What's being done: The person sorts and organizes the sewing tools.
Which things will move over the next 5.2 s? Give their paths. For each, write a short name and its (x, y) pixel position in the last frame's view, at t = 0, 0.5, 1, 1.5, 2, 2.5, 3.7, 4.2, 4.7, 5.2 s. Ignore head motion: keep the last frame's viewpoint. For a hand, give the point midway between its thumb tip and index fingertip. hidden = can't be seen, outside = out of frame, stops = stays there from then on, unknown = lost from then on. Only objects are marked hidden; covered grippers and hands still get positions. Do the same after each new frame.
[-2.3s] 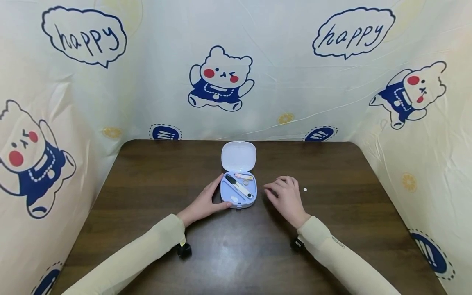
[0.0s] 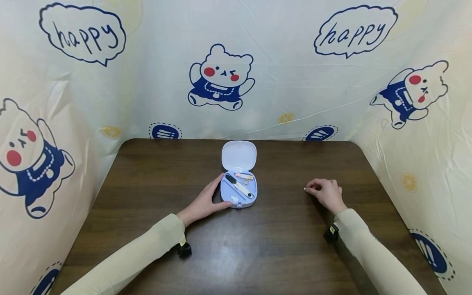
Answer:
small white button: (305, 189) (300, 189) (296, 189) (296, 189) (295, 188) (296, 188) (282, 186) (266, 186) (252, 186) (239, 188)
right hand: (300, 189) (301, 188) (300, 185) (292, 188) (291, 188) (291, 189) (278, 186) (261, 187) (246, 188) (233, 191)

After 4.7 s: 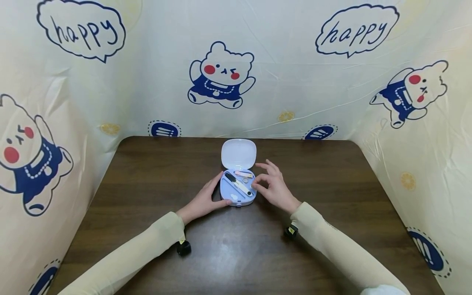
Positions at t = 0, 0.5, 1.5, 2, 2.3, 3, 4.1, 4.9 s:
small white button: (252, 184) (238, 186) hidden hidden hidden hidden hidden hidden
right hand: (246, 187) (233, 190) (227, 190) (226, 190) (226, 189) (239, 175) (244, 142) (243, 145)

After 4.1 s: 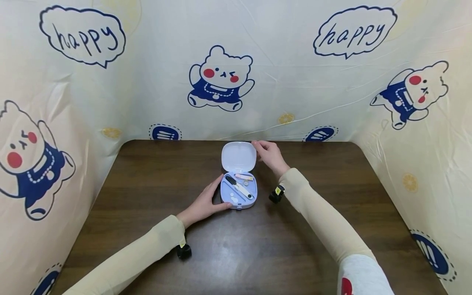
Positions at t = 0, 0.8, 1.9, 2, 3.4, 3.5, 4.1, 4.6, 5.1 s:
right hand: (244, 145) (243, 148) (244, 157) (244, 158) (244, 173) (244, 174) (244, 181) (244, 189) (243, 195)

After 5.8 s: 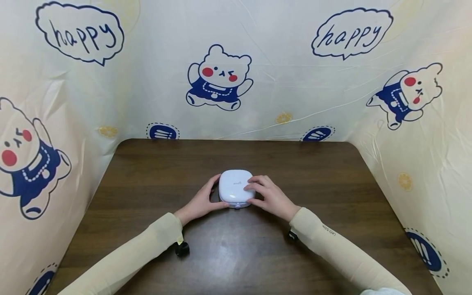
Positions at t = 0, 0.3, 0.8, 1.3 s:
right hand: (239, 198) (237, 194) (234, 188) (234, 188)

